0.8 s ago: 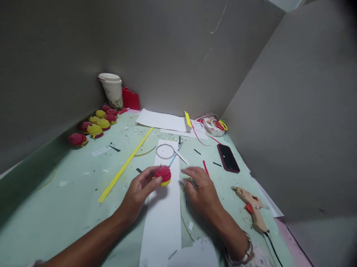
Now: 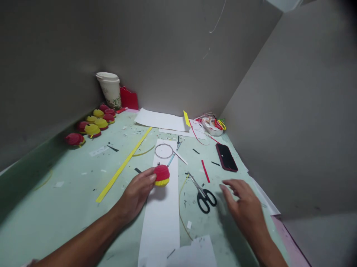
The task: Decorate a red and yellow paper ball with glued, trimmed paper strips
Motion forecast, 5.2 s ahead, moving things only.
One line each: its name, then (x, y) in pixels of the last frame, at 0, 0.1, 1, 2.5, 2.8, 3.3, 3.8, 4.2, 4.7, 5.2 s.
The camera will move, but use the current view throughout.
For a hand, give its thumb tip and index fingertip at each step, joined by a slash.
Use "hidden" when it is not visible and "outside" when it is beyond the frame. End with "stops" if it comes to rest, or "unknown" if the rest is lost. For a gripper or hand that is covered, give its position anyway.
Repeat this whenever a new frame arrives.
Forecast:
red and yellow paper ball: (162, 176) (163, 176) (164, 180) (170, 188) (171, 188) (173, 191) stops
beige hot glue gun: (236, 190) (236, 190) hidden (223, 207) (218, 210) (215, 212) stops
left hand: (158, 174)/(160, 167) (158, 175)/(162, 168) (156, 179)/(165, 171) (169, 193)/(176, 179) (169, 194)/(176, 179) (171, 198)/(181, 184) stops
right hand: (216, 185)/(214, 182) (243, 194)/(243, 195) unknown

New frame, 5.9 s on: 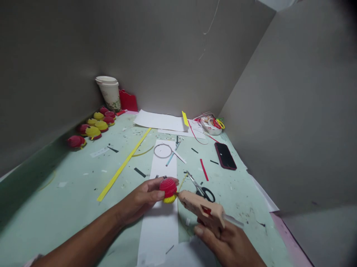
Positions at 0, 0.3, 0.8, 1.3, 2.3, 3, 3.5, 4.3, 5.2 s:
red and yellow paper ball: (168, 190) (168, 189) (164, 181) (158, 173) (150, 166) (148, 166) (148, 166) (156, 174) (158, 177)
beige hot glue gun: (205, 209) (207, 208) (254, 196) (251, 198) (244, 198) stops
small black notched paper piece: (157, 177) (157, 177) (157, 177) (157, 177) (156, 176) (154, 178) (154, 177) (166, 174) (166, 176)
left hand: (165, 194)/(177, 183) (164, 193)/(177, 182) (164, 186)/(170, 174) (160, 177)/(164, 166) (150, 166)/(153, 160) (150, 166)/(152, 161) (149, 166)/(152, 161) (158, 177)/(162, 170) (161, 181)/(165, 172)
right hand: (197, 230)/(188, 216) (198, 227)/(191, 217) (244, 202)/(245, 209) (250, 201)/(251, 212) (160, 179)/(158, 177) (159, 179)/(156, 180) (160, 180)/(156, 181) (173, 176)/(169, 180) (171, 177)/(169, 181)

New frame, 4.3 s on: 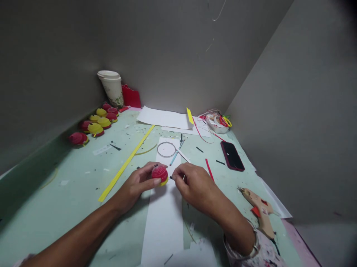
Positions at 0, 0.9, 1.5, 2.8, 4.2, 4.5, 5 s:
small black notched paper piece: (171, 177) (171, 179) (170, 177) (169, 177) (167, 170) stops
left hand: (162, 178)/(167, 170) (165, 183)/(170, 173) (163, 180)/(167, 170) (164, 181)/(168, 170) (160, 173)/(161, 165) stops
right hand: (178, 177)/(173, 181) (176, 178)/(174, 183) (178, 176)/(174, 175) (174, 178)/(170, 180) (171, 173)/(168, 176) (179, 163)/(177, 167) (196, 147)/(195, 150)

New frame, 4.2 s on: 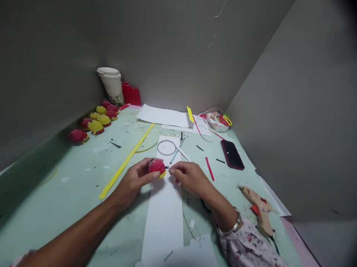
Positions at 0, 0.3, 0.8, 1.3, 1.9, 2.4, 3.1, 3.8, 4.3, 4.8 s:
red and yellow paper ball: (157, 168) (157, 168) (157, 169) (156, 168) (156, 168) (156, 167) (155, 167) (155, 167) (151, 164) (148, 163)
small black notched paper piece: (167, 168) (166, 167) (167, 168) (165, 166) (165, 165) (165, 165) (165, 165) (164, 165) (160, 161) (157, 157)
left hand: (160, 171)/(161, 163) (158, 170)/(160, 162) (158, 171)/(160, 163) (157, 169)/(158, 163) (157, 169)/(158, 163) (158, 169)/(159, 162) (158, 169)/(159, 162) (157, 170)/(158, 162) (153, 165)/(153, 158) (151, 162)/(150, 155)
right hand: (171, 171)/(168, 174) (179, 161)/(177, 165) (196, 145)/(195, 148) (206, 148)/(203, 139) (193, 157)/(200, 138) (199, 144)/(201, 136) (192, 150)/(192, 148) (169, 172)/(165, 166) (211, 142)/(207, 143) (211, 152)/(210, 140)

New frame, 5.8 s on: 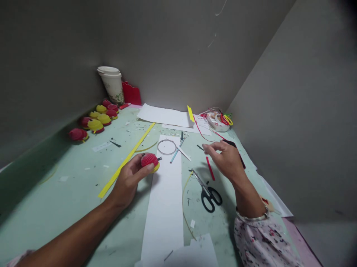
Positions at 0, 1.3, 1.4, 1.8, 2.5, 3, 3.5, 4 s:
red and yellow paper ball: (150, 162) (157, 168) stops
small black notched paper piece: (160, 159) (166, 166) stops
left hand: (152, 163)/(152, 156) (162, 173)/(162, 163) stops
right hand: (206, 146)/(203, 149) (170, 166)/(167, 169) (169, 166)/(166, 169) (169, 166)/(166, 169) (170, 165)/(166, 167) (170, 167)/(166, 167) (170, 166)/(167, 170) (171, 165)/(168, 164)

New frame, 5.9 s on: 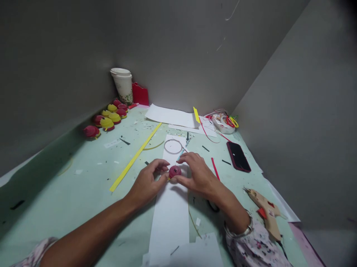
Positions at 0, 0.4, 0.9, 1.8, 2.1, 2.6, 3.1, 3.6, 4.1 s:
red and yellow paper ball: (175, 174) (175, 174) (175, 174) (169, 173) (166, 170) (168, 169) stops
left hand: (169, 173)/(170, 166) (165, 172)/(167, 166) (165, 173)/(167, 168) (170, 179)/(169, 168) (169, 176)/(168, 163) (170, 174)/(170, 160) (169, 171)/(169, 159) stops
right hand: (174, 180)/(176, 165) (180, 177)/(176, 170) (179, 178)/(174, 167) (170, 177)/(171, 168) (178, 166)/(176, 159) (180, 167)/(177, 168) stops

